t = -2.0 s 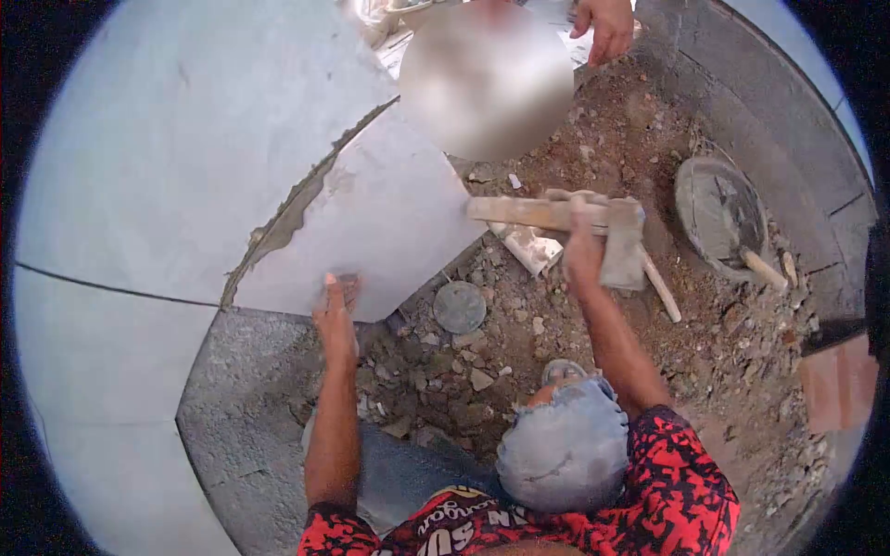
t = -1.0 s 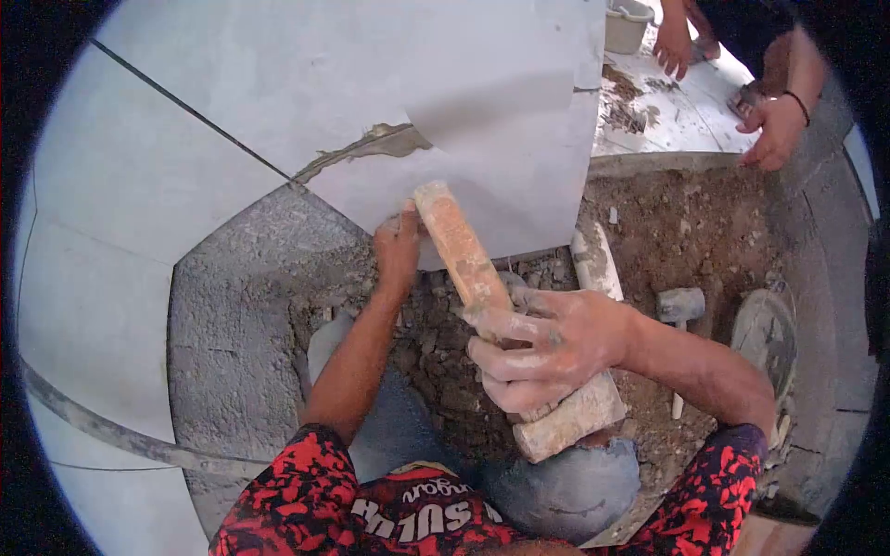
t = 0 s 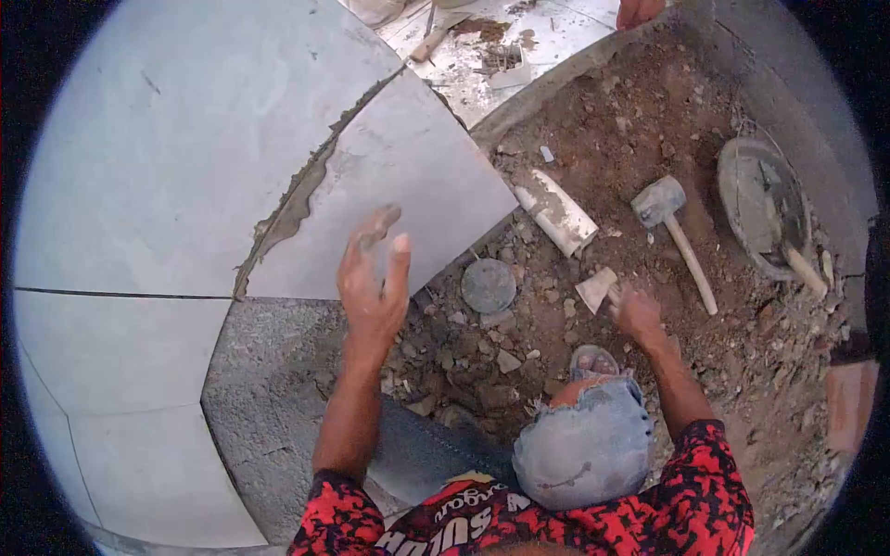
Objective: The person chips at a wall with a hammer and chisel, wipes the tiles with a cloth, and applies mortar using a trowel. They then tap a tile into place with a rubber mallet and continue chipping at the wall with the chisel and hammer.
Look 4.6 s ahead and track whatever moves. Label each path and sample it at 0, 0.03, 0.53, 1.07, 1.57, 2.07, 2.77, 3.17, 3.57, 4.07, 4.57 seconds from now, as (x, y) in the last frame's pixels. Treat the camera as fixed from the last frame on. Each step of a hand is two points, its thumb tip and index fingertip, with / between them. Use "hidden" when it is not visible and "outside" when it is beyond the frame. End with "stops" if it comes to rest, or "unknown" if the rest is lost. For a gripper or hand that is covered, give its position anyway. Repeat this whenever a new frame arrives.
small hatchet with a flat wooden handle: (612, 295) (614, 300) (618, 314) (640, 336) stops
left hand: (404, 240)/(395, 221) (413, 238)/(405, 215) (470, 344)/(465, 318) (472, 321)/(466, 282) (494, 336)/(489, 313) (479, 338)/(463, 323) outside/(281, 513) (217, 553)/(250, 518) outside unknown
right hand: (612, 307)/(627, 293) (615, 311)/(631, 296) (611, 312)/(615, 300) (545, 258)/(555, 232) (622, 370)/(623, 361) (638, 360)/(646, 346) unknown

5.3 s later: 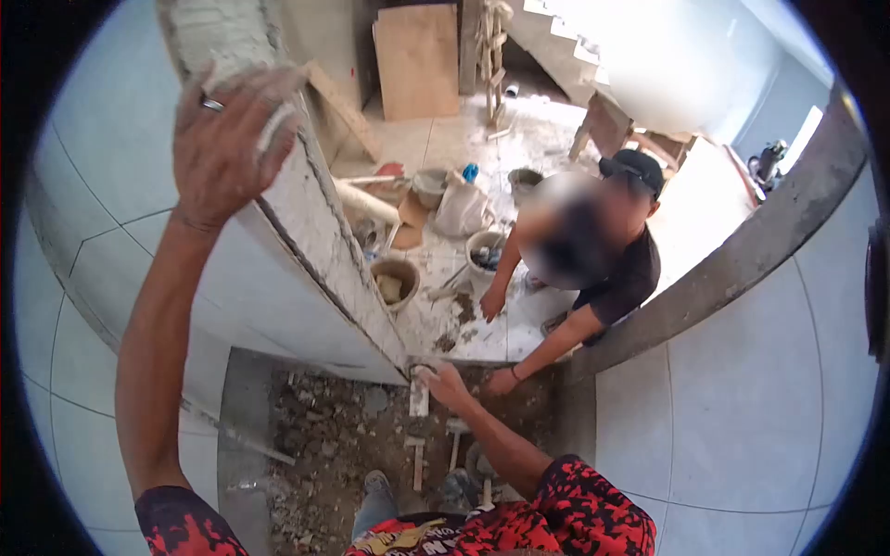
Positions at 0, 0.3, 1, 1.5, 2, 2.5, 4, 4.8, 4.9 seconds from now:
left hand: (286, 112)/(300, 72) (270, 122)/(275, 89) unknown
right hand: (420, 369)/(418, 366) (391, 355)/(400, 335) unknown

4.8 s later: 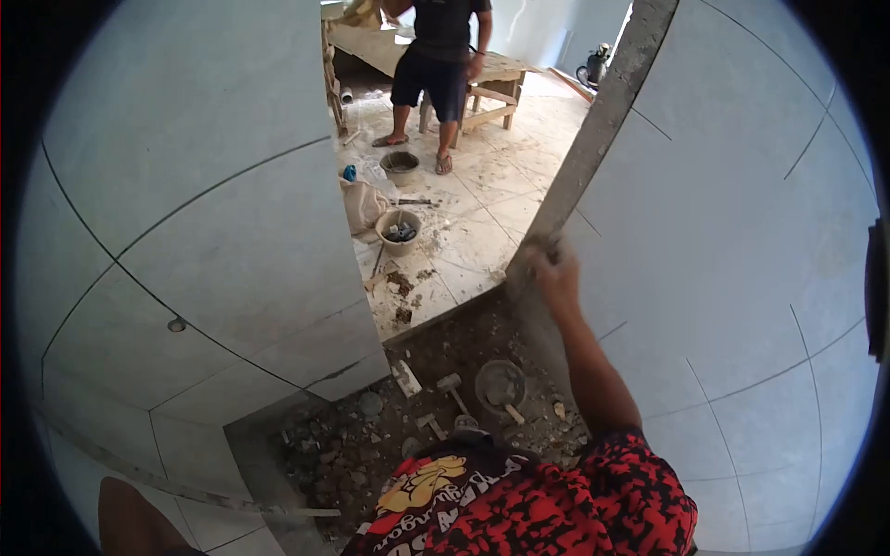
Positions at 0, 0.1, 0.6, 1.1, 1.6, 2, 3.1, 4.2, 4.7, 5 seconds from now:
pointed trowel with a wooden handle: (505, 402) (505, 402) (505, 402) (505, 402) (505, 402) (505, 402) (505, 402) (505, 398) (497, 449) (494, 409)
beige cloth: (362, 13) (362, 13) (362, 13) (445, 80) (426, 223) (251, 446) (362, 443) (373, 441) stops
right hand: (534, 251)/(537, 247) (515, 264)/(515, 257) (466, 178)/(472, 167) (448, 108)/(443, 94) (472, 221)/(475, 206) (356, 403)/(360, 385) (352, 417)/(348, 420) (514, 419)/(516, 408) (496, 453)/(504, 446) (499, 426)/(497, 424)

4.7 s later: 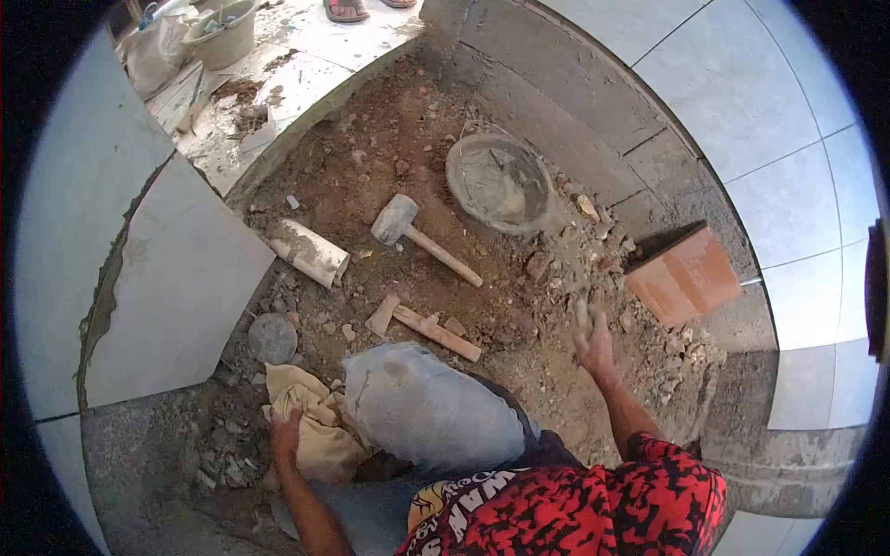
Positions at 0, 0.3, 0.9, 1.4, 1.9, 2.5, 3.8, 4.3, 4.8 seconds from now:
pointed trowel with a wooden handle: (583, 314) (533, 227) (276, 335) (154, 386) (129, 404) (172, 242) (146, 428) (138, 462) (241, 230)
left hand: (298, 406)/(271, 408) (296, 406)/(268, 410) (304, 415)/(275, 413) (318, 432)/(281, 417) (319, 429)/(282, 413) (322, 420)/(288, 405) (313, 426)/(269, 412) stops
right hand: (576, 321)/(583, 300) (554, 262)/(540, 262) (349, 339)/(330, 312) (217, 356)/(195, 331) (189, 385)/(193, 357) (242, 255)/(230, 217) (222, 417)/(205, 375) (198, 458)/(190, 417) (318, 265)/(332, 221)

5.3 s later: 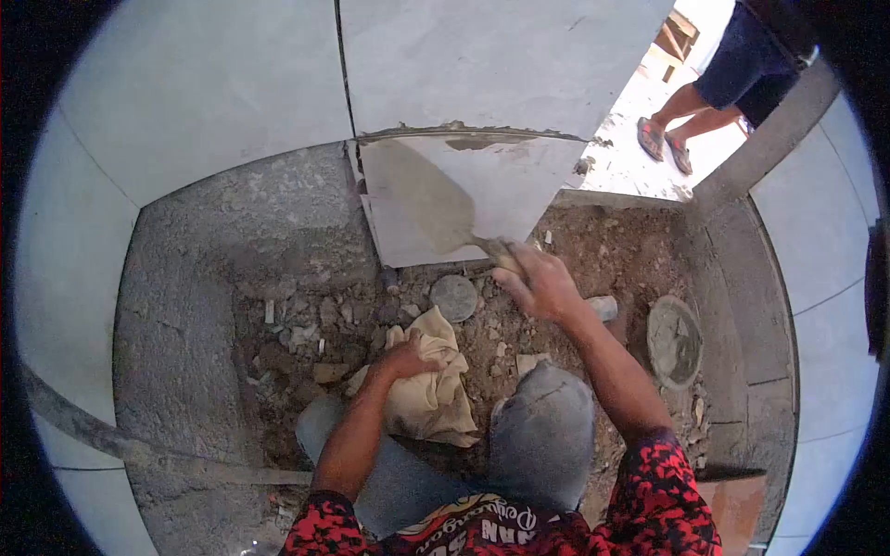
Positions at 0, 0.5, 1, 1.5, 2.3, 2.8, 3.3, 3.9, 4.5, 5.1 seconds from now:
pointed trowel with a wooden handle: (442, 213) (523, 188) (688, 333) (682, 371) stops
beige cloth: (427, 379) (429, 378) (435, 374) (430, 356) (381, 264) (404, 198) (424, 191) (511, 194) (606, 211) (473, 174)
left hand: (442, 369)/(413, 331) (438, 375)/(408, 337) (439, 366)/(404, 334) (434, 329)/(424, 309) (374, 253)/(352, 229) (446, 181)/(415, 152) (467, 164)/(430, 137) (573, 175)/(573, 144) (566, 269)/(553, 239) (465, 362)/(451, 353)
right hand: (503, 273)/(512, 242) (546, 246)/(550, 229) (698, 374)/(704, 369) (578, 332)/(578, 307) (560, 352)/(559, 345) (531, 333)/(529, 324) (555, 345)/(553, 338) (553, 346)/(550, 338) (621, 215)/(627, 185) (441, 203)/(442, 153)

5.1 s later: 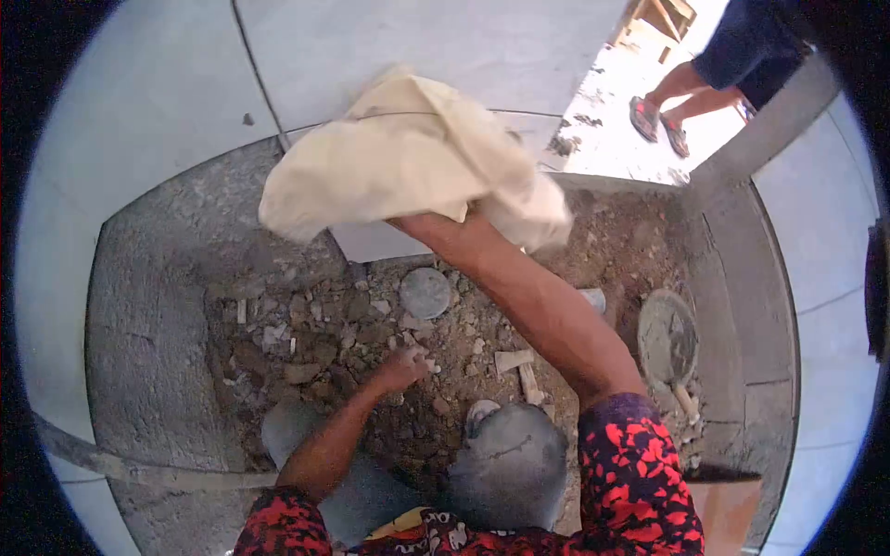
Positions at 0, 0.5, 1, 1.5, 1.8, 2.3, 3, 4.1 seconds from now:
beige cloth: (414, 160) (481, 160) (550, 165) (491, 165) (404, 177) (240, 230) (383, 175) (516, 199)
left hand: (433, 365)/(420, 354) (411, 371)/(400, 354) (412, 368)/(400, 350) (415, 374)/(404, 356) (417, 380)/(407, 359) (410, 375)/(401, 351) (415, 380)/(405, 358) (425, 379)/(410, 361)
right hand: (379, 196)/(374, 139) (449, 187)/(458, 131) (526, 177)/(545, 126) (476, 175)/(490, 130) (403, 170)/(403, 117) (230, 271)/(210, 225) (344, 201)/(340, 156) (549, 177)/(538, 162)

